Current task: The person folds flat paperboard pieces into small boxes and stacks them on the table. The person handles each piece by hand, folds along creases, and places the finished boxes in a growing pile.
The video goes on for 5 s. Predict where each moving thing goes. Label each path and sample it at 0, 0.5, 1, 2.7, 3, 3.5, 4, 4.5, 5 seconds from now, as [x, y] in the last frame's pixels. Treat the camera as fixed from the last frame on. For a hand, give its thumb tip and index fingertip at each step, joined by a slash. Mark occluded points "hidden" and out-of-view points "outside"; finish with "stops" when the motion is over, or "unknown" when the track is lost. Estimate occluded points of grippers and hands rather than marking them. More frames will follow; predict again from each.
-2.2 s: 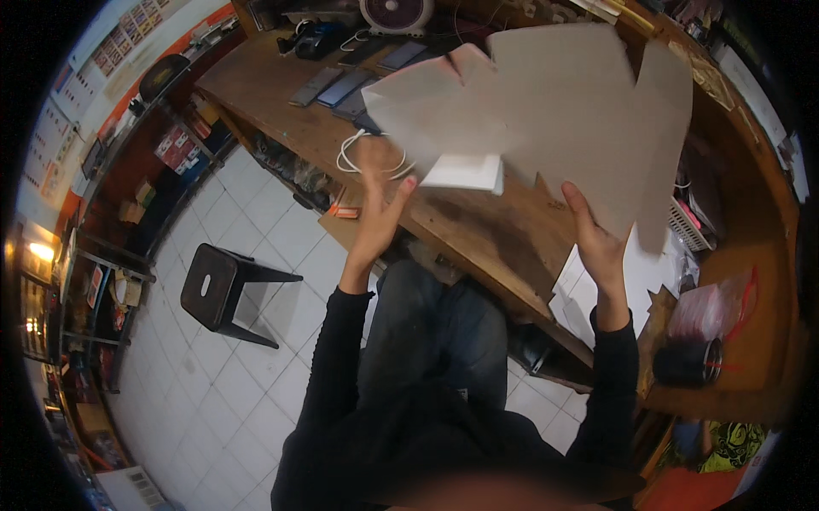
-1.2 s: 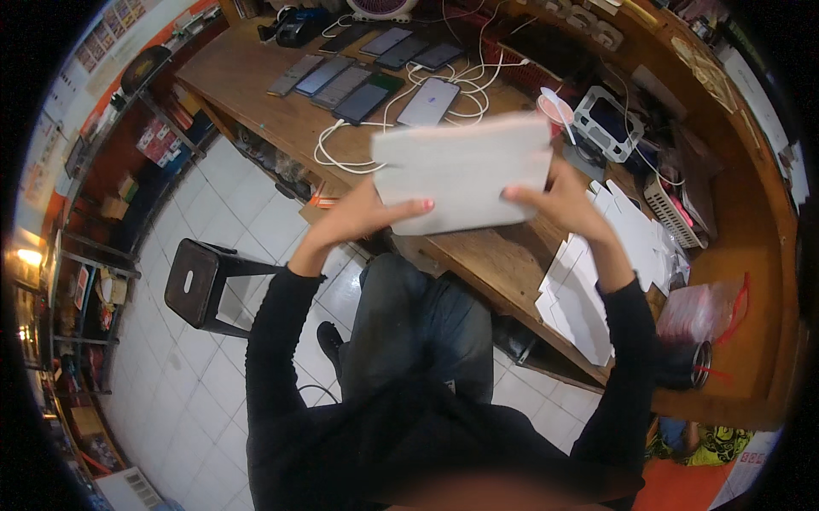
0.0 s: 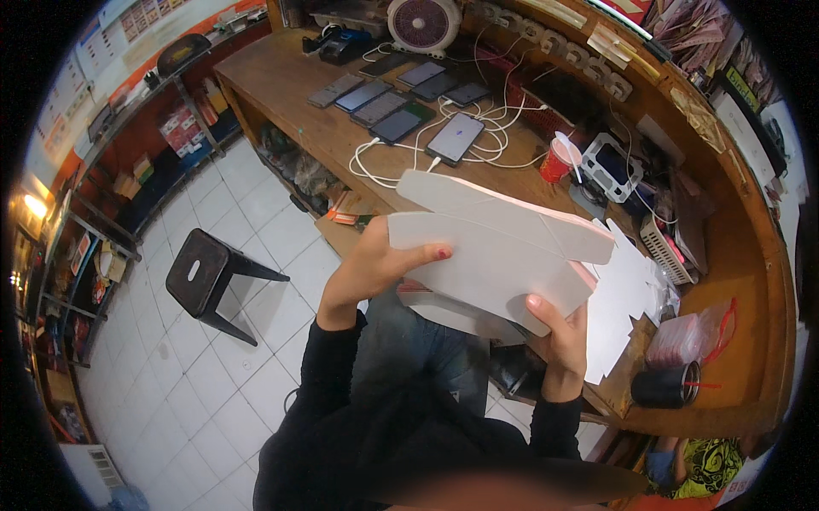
printed paperboard box blank: [496, 259] [518, 267] [514, 275] [500, 284] [484, 264] [449, 133] [443, 139] stops
printed paperboard box blank: [622, 300] [622, 300] [622, 300] [622, 300] [622, 300] [622, 300] [612, 296] [624, 303] [660, 247]
left hand: [450, 247]/[449, 226] [464, 244]/[468, 234] [486, 272]/[471, 222] [441, 299]/[421, 229] [422, 298]/[412, 280] [439, 149]/[402, 121] [552, 300]/[553, 287] [555, 300]/[558, 279] [564, 238]/[566, 218]
right hand: [536, 285]/[535, 258] [522, 316]/[525, 299] [508, 312]/[515, 290] [541, 292]/[535, 280] [557, 284]/[566, 260] [617, 348]/[630, 349] [604, 335]/[612, 333] [615, 342]/[625, 330] [607, 305]/[625, 291]

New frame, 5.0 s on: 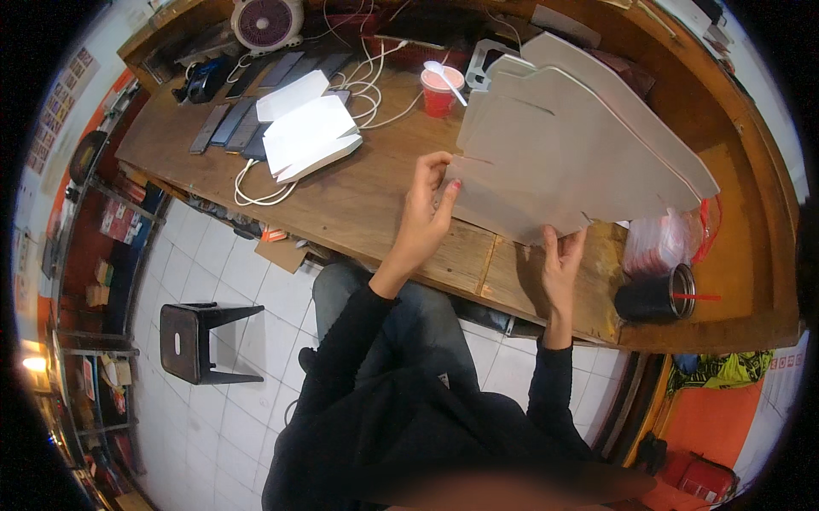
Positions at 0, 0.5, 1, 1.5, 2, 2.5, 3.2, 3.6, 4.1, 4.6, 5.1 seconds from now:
printed paperboard box blank: [563, 153] [537, 186] [561, 215] [589, 211] [446, 154] [406, 204] [459, 174] [443, 172] [411, 184] [400, 176] [375, 237]
white plastic spoon: [444, 79] [444, 79] [444, 79] [444, 79] [444, 79] [444, 79] [444, 79] [568, 178] [557, 153] [439, 69] [432, 68]
left hand: [456, 180]/[452, 156] [491, 194]/[493, 184] [509, 214]/[511, 207] [531, 227]/[528, 200] [389, 225]/[390, 206] [371, 228]/[377, 255] [422, 205]/[416, 180] [433, 216]/[427, 178] [442, 214]/[429, 186] [440, 215]/[435, 210] [407, 307]/[397, 307]
right hand: [548, 230]/[568, 205] [568, 239]/[580, 224] [599, 262]/[615, 243] [608, 264]/[636, 246] [485, 238]/[506, 217] [419, 286]/[414, 268] [404, 230]/[400, 214] [574, 183]/[563, 167] [572, 170]/[574, 165] [460, 80]/[453, 70] [480, 251]/[468, 260]

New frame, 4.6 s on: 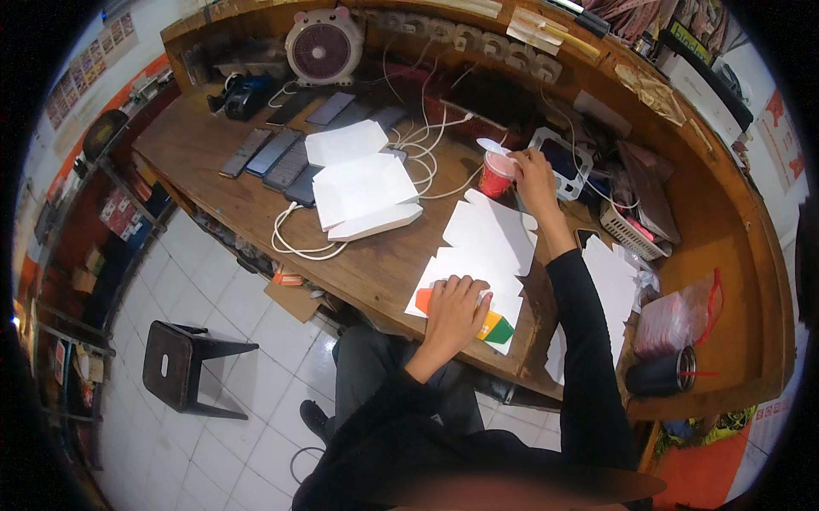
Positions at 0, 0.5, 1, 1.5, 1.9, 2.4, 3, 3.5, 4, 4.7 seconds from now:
printed paperboard box blank: [480, 266] [465, 321] [571, 254] [469, 251] [462, 364] [469, 320] [513, 272] [427, 323] [429, 315] [505, 341]
left hand: [487, 297]/[482, 292] [474, 390]/[459, 387] [492, 350]/[489, 315] [446, 320]/[443, 299] [423, 359]/[439, 349] [424, 323]/[427, 310] [473, 303]/[456, 258] [425, 350]/[419, 342] [427, 346]/[434, 342] [430, 391]/[466, 337]
right hand: [516, 164]/[511, 153] [525, 336]/[506, 341] [508, 328]/[529, 303] [519, 310]/[525, 276] [502, 372]/[492, 365] [498, 355]/[495, 344] [498, 328]/[496, 319] [503, 351]/[501, 332] [476, 352]/[473, 333] [507, 358]/[498, 356]

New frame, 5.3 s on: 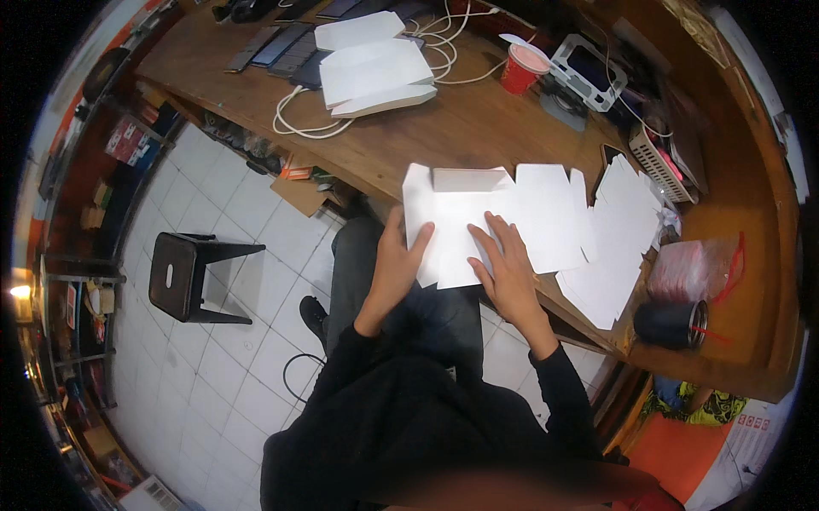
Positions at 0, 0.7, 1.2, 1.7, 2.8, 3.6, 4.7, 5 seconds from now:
printed paperboard box blank: [493, 224] [492, 216] [509, 182] [502, 189] [479, 110] [517, 237] [446, 259] [386, 213]
left hand: [432, 226]/[420, 209] [425, 248]/[429, 262] [391, 228]/[414, 237] [417, 231]/[421, 220] [475, 155]/[453, 130] [500, 271]/[448, 175] [440, 214]/[433, 188] [326, 133]/[311, 121]
right hand: [473, 258]/[474, 231] [460, 226]/[477, 188] [540, 270]/[546, 237] [546, 240]/[530, 223] [538, 119]/[591, 81] [517, 288]/[530, 276] [467, 270]/[491, 219] [451, 269]/[465, 239]

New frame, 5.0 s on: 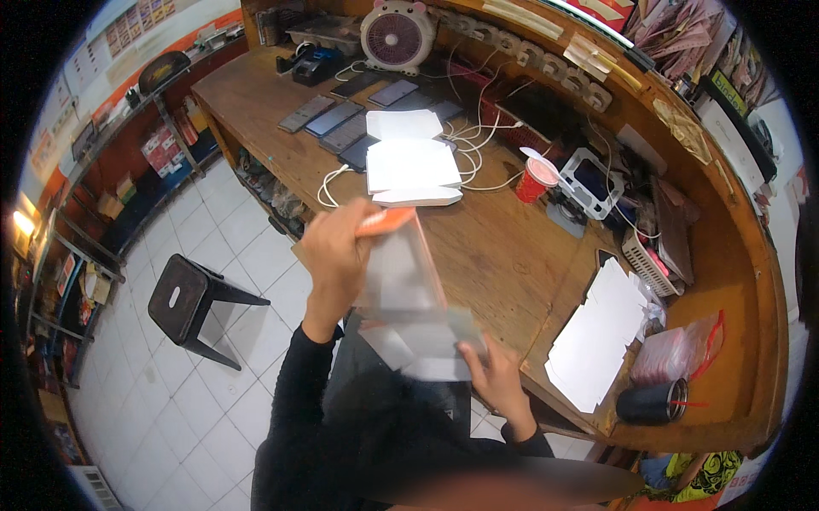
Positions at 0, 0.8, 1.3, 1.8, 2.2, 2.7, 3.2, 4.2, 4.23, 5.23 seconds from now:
printed paperboard box blank: [409, 294] [420, 164] stops
printed paperboard box blanks: [598, 332] [598, 332] [592, 334] [594, 278] [534, 221] [535, 311] [529, 298] [541, 292] [542, 293] [530, 295]
left hand: [377, 218]/[365, 204] [363, 273]/[388, 266] [567, 322]/[560, 310] [542, 299]/[542, 268] [492, 253]/[483, 221] [494, 300]/[496, 282] [498, 268]/[484, 266] [526, 284]/[533, 261] [524, 278]/[532, 259] [498, 303]/[493, 277]
right hand: [455, 349]/[470, 326] [552, 286]/[572, 267] [602, 360]/[614, 354] [600, 348]/[617, 334] [541, 296]/[553, 280] [550, 355]/[589, 334] [491, 364]/[497, 341] [515, 322]/[534, 306] [511, 325]/[530, 307] [585, 359]/[597, 333]

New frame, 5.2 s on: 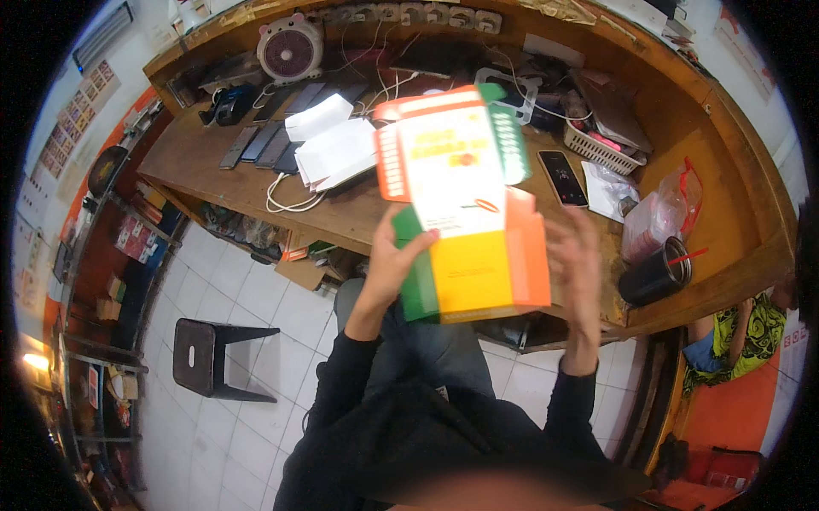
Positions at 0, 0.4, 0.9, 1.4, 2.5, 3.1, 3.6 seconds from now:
printed paperboard box blanks: [461, 207] [529, 148] [531, 172] [502, 207] [507, 214] [440, 242] [440, 263]
left hand: [432, 225]/[421, 206] [449, 198]/[441, 166] [457, 199]/[461, 180] [459, 236]/[456, 234] [520, 202]/[511, 168] [466, 295]/[453, 273] [418, 287]/[413, 284]
right hand: [544, 247]/[552, 220] [529, 220]/[534, 198] [530, 221]/[529, 209] [518, 248]/[517, 236] [514, 247]/[516, 248] [465, 286]/[463, 269] [512, 275]/[509, 272]

